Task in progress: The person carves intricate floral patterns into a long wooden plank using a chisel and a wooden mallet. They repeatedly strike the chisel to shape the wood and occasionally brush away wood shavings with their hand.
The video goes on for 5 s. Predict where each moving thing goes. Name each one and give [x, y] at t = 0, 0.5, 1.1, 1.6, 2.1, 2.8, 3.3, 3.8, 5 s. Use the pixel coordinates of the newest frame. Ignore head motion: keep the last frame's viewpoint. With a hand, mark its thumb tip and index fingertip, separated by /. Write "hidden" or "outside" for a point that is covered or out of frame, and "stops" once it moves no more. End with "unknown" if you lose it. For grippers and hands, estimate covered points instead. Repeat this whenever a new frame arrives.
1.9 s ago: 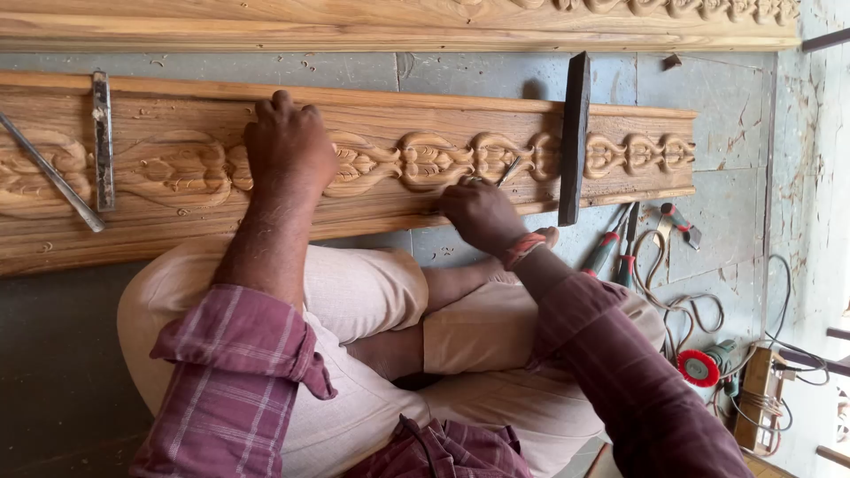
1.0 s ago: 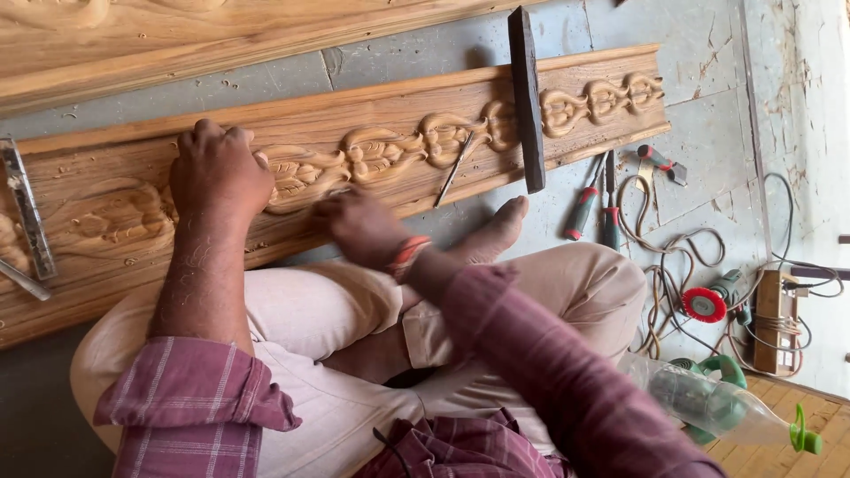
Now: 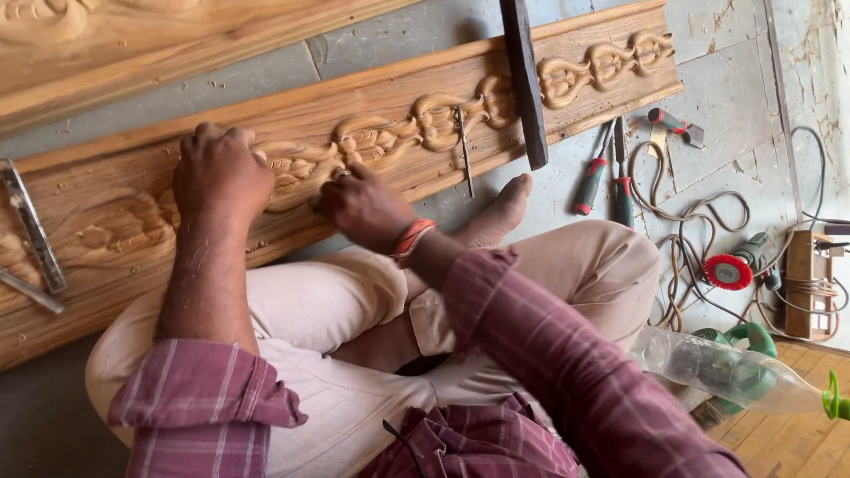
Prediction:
small folded piece of sandpaper: [316, 203] [310, 206] [349, 184] hidden hidden [402, 172] [415, 175] [421, 173] [388, 179]
left hand: [260, 159]/[246, 135] [255, 160]/[244, 140] [336, 178]/[331, 151] [368, 184]/[370, 176] [396, 185]/[403, 177] [389, 180]/[404, 177] [406, 175]/[410, 168] [412, 172]/[419, 167] [381, 192]/[388, 184]
right hand: [346, 213]/[325, 204] [338, 221]/[322, 208] [360, 194]/[350, 190] [477, 143]/[488, 104] [546, 90]/[545, 69] [561, 83]/[559, 70] [548, 87]/[544, 69] [538, 90]/[533, 72] [541, 97]/[538, 81]

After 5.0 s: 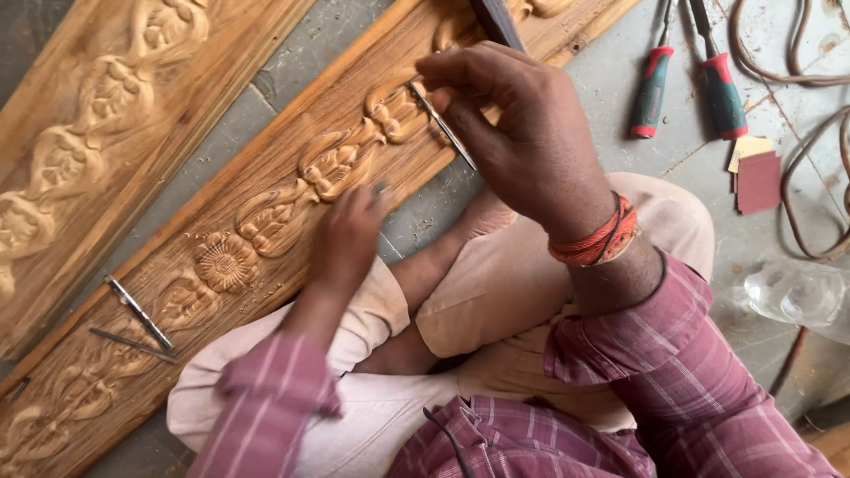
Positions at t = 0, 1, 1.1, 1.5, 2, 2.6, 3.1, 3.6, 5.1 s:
small folded piece of sandpaper: [381, 189] [368, 194] [366, 194] [363, 200] [357, 204] [369, 198] [360, 210] [361, 203] [248, 190]
left hand: [375, 208]/[384, 192] [369, 217]/[371, 195] [371, 213]/[375, 199] [363, 219]/[367, 202] [360, 222]/[360, 205] [369, 219]/[381, 208] [351, 220]/[363, 200] [345, 218]/[356, 204] [245, 206]/[255, 195]
right hand: [434, 94]/[425, 67] [421, 98]/[414, 64] [422, 101]/[415, 72] [416, 103]/[411, 73] [414, 115]/[407, 87] [411, 130]/[404, 103] [419, 126]/[407, 97] [414, 121]/[402, 90] [414, 138]/[399, 108]

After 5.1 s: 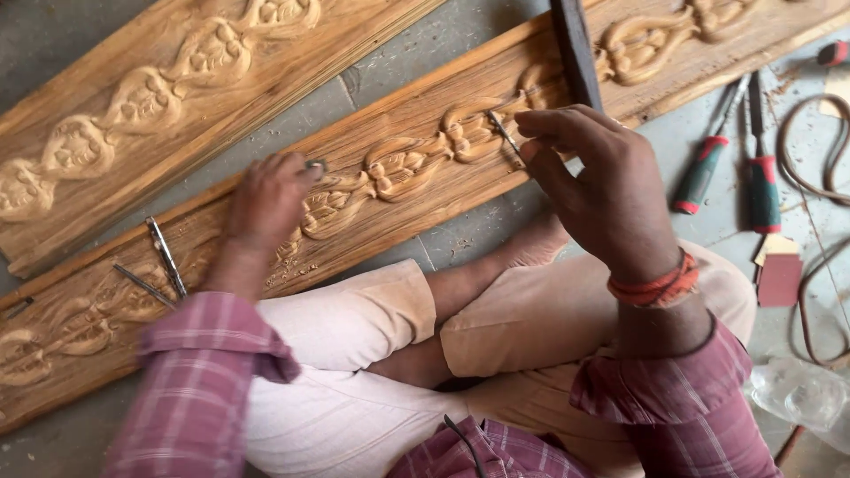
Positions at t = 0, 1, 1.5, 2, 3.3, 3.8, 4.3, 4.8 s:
small folded piece of sandpaper: [315, 167] [397, 119] [398, 239] [360, 207] [367, 152] [358, 160] [358, 151] [378, 127]
left hand: [307, 181]/[319, 173] [382, 127]/[392, 118] [373, 243]/[389, 236] [357, 215]/[355, 208] [356, 153]/[358, 147] [352, 162]/[355, 157] [361, 158]/[353, 149] [385, 133]/[371, 130]
right hand: [527, 149]/[521, 120] [507, 165]/[503, 136] [405, 247]/[404, 234] [433, 224]/[418, 179] [472, 174]/[466, 146] [469, 181]/[465, 149] [472, 190]/[470, 158] [474, 192]/[472, 162]

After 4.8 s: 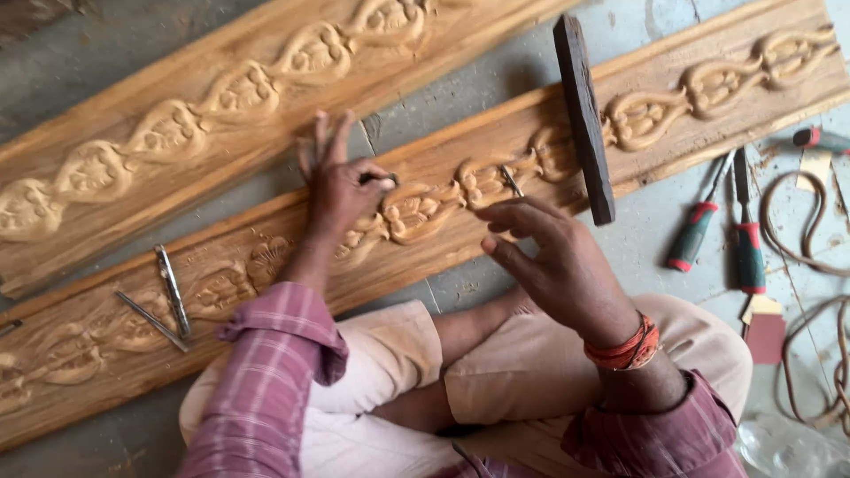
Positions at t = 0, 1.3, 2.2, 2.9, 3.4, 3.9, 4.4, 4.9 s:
thin steel carving chisel: [517, 187] [517, 187] [517, 187] [517, 187] [517, 187] [517, 187] [513, 237] [438, 225]
small folded piece of sandpaper: [385, 181] [360, 182] [443, 162] [433, 182] [415, 235] [395, 293] [389, 283] [372, 285]
left hand: [391, 186]/[379, 182] [355, 177]/[352, 186] [444, 169]/[427, 159] [432, 189]/[424, 178] [361, 196]/[358, 192] [400, 285]/[393, 275] [389, 278]/[370, 274] [452, 224]/[461, 235]
right hand: [485, 242]/[483, 215] [481, 258]/[474, 222] [499, 246]/[492, 209] [507, 221]/[504, 193] [567, 184]/[568, 159] [679, 219]/[638, 208] [537, 254]/[539, 251] [458, 246]/[464, 240]

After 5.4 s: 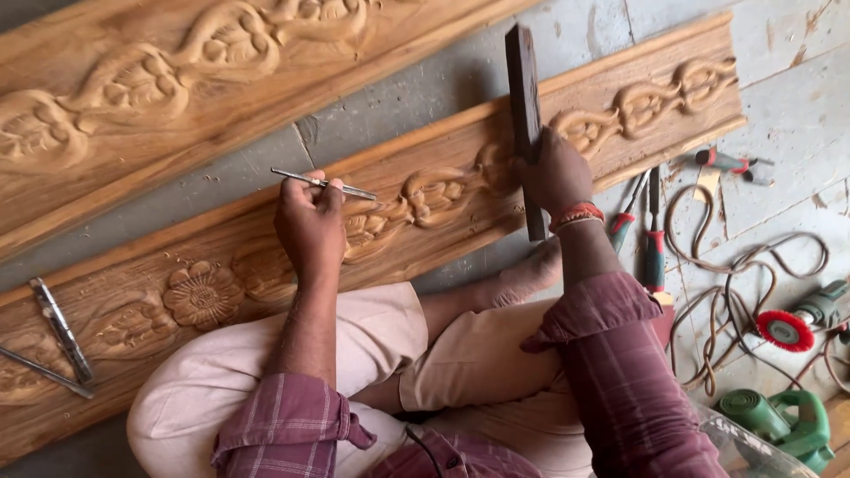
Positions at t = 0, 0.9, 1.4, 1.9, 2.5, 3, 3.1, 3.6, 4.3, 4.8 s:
thin steel carving chisel: [325, 185] [337, 187] [349, 194] [340, 196] [339, 203] [334, 211] [333, 206] [328, 184] [320, 153] [389, 138]
dark wooden mallet bar: [527, 131] [317, 127] [349, 144] [322, 151] [349, 163] [348, 175] [364, 178] [378, 197] [518, 144] [508, 138]
left hand: [336, 183]/[322, 178] [344, 185]/[331, 183] [349, 187]/[335, 189] [348, 194]/[338, 196] [351, 199]/[343, 200] [357, 199]/[358, 210] [355, 203]/[362, 214] [361, 214]/[366, 220] [339, 154]/[312, 137] [399, 145]/[400, 116]
right hand: [510, 162]/[534, 147] [342, 143]/[281, 102] [346, 144]/[293, 128] [329, 160]/[277, 137] [338, 171]/[294, 160] [338, 194]/[302, 185] [345, 195]/[316, 190] [353, 218]/[340, 209] [502, 177]/[509, 142] [489, 168]/[505, 121]

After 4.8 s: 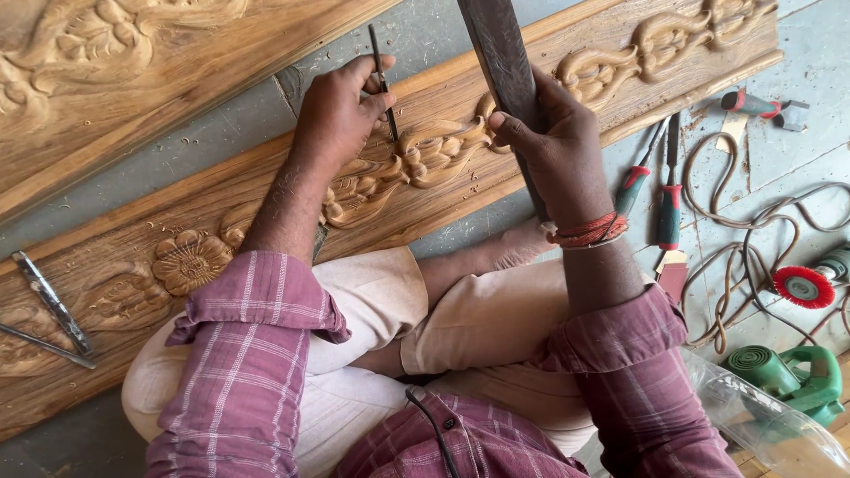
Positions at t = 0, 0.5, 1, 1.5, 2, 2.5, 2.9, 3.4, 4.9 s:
thin steel carving chisel: [384, 88] [391, 88] [390, 87] [389, 92] [309, 111] [328, 142] [333, 142] [301, 121] [298, 202]
dark wooden mallet bar: [511, 82] [491, 68] [496, 30] [477, 54] [544, 52] [506, 62] [407, 68] [415, 77] [482, 55]
left hand: [390, 95]/[390, 61] [399, 99]/[396, 83] [400, 100]/[395, 81] [399, 106]/[394, 91] [309, 125]/[312, 105] [337, 135]/[329, 134] [337, 138]/[328, 134] [319, 144]/[302, 128] [251, 182]/[212, 120]
right hand: [489, 119]/[508, 62] [472, 113]/[502, 30] [474, 68]/[485, 25] [490, 101]/[479, 23] [523, 71]/[531, 18] [487, 83]/[499, 42] [413, 123]/[418, 39] [446, 139]/[431, 65] [495, 137]/[511, 66]

